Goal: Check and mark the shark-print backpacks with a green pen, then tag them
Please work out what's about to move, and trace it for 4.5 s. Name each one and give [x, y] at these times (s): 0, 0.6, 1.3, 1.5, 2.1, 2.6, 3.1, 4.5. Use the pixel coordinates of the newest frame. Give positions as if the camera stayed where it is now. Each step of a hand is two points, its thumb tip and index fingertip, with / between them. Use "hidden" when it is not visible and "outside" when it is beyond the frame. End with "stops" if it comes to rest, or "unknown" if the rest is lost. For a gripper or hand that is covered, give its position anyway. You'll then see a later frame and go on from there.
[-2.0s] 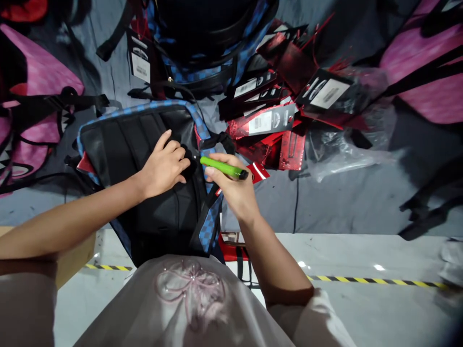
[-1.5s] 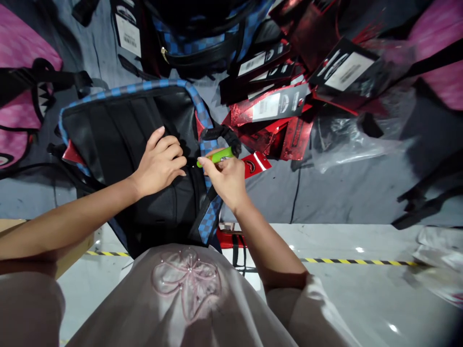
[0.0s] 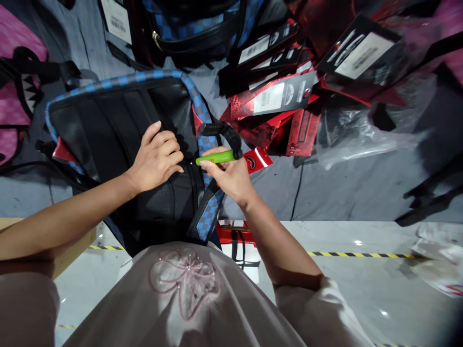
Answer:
blue checkered backpack with black back panel: [136, 161] [136, 162] [156, 179] [189, 190] [174, 211] [194, 209] [196, 199] [203, 197]
green marker pen: [218, 157] [216, 162] [224, 215] [276, 204] [196, 190] [217, 206] [225, 192] [230, 191]
left hand: [186, 165]/[177, 162] [185, 165]/[179, 163] [176, 136]/[159, 120] [196, 158]/[182, 146] [180, 171]/[198, 111] [183, 165]/[215, 114] [191, 161]/[223, 116] [192, 156]/[232, 125]
right hand: [198, 162]/[199, 158] [199, 164]/[200, 161] [211, 212]/[201, 203] [250, 201]/[247, 185] [183, 187]/[183, 172] [200, 206]/[202, 189] [212, 190]/[212, 177] [218, 187]/[217, 172]

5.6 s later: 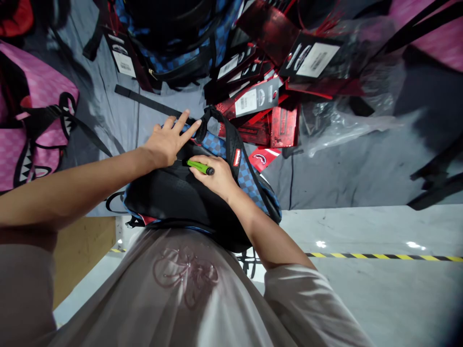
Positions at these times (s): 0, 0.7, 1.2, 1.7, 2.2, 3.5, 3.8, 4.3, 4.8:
green marker pen: [200, 168] [195, 166] [196, 166] [196, 168] [193, 167] [192, 167] [183, 165] [178, 165] [187, 168]
left hand: [185, 161]/[199, 122] [176, 157]/[186, 114] [177, 157]/[188, 113] [176, 157]/[187, 114] [175, 162]/[187, 115] [163, 152]/[185, 116] [163, 151]/[186, 117] [164, 149]/[185, 116] [165, 152]/[173, 110]
right hand: [191, 168]/[187, 163] [188, 168]/[182, 162] [187, 167]/[182, 163] [187, 169]/[179, 163] [183, 168]/[178, 162] [183, 170]/[178, 163] [175, 167]/[170, 161] stops

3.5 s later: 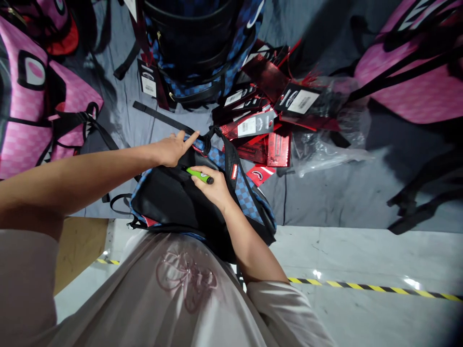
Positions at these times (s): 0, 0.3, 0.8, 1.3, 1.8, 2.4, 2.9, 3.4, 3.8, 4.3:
green marker pen: [200, 175] [191, 174] [187, 173] [194, 176] [188, 175] [192, 173] [188, 170] [196, 173] [210, 178] [224, 183]
left hand: [174, 160]/[197, 132] [175, 159]/[197, 133] [175, 158]/[196, 132] [175, 160]/[187, 126] [175, 159]/[188, 127] [177, 162]/[189, 126] [174, 161]/[188, 129] [174, 160]/[188, 129] [184, 163]/[205, 126] [198, 167]/[229, 147]
right hand: [192, 177]/[187, 171] [184, 174]/[180, 168] [183, 175]/[178, 168] [184, 176]/[180, 168] [179, 175]/[177, 167] [183, 174]/[178, 167] [182, 173]/[178, 166] [185, 173]/[180, 167] [200, 179]/[197, 171] [212, 182]/[214, 169]

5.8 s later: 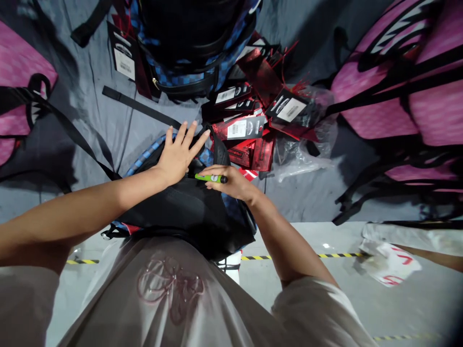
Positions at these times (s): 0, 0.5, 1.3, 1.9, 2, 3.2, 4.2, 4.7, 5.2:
blue checkered backpack with black back panel: [184, 200] [182, 198] [183, 199] [183, 198] [179, 200] [173, 198] [189, 205] [197, 207] [194, 205]
green marker pen: [211, 177] [206, 179] [209, 180] [206, 180] [200, 180] [192, 173] [267, 169] [298, 167] [302, 171]
left hand: [190, 167]/[208, 132] [195, 164]/[207, 131] [198, 165]/[204, 129] [194, 163]/[204, 130] [194, 162]/[204, 129] [187, 158]/[201, 128] [182, 156]/[188, 127] [181, 162]/[190, 131] [180, 161]/[189, 132]
right hand: [207, 185]/[197, 178] [201, 183]/[190, 180] [204, 184]/[194, 180] [199, 182]/[188, 178] [199, 182]/[189, 178] [195, 177]/[189, 174] [305, 169]/[310, 158] [279, 150]/[289, 144] unknown

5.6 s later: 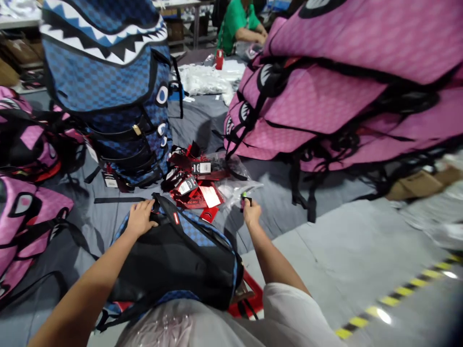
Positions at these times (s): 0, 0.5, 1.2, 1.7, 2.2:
blue checkered backpack with black back panel: [174, 262] [167, 262] [158, 268] [159, 267] [167, 267]
left hand: [154, 220]/[154, 200] [150, 230]/[149, 219] [128, 242]/[114, 232] [129, 237]/[119, 229] [129, 238]/[119, 230]
right hand: [243, 197]/[240, 202] [193, 215]/[190, 211] [146, 225]/[145, 232] [140, 222]/[136, 225] [154, 223]/[153, 226]

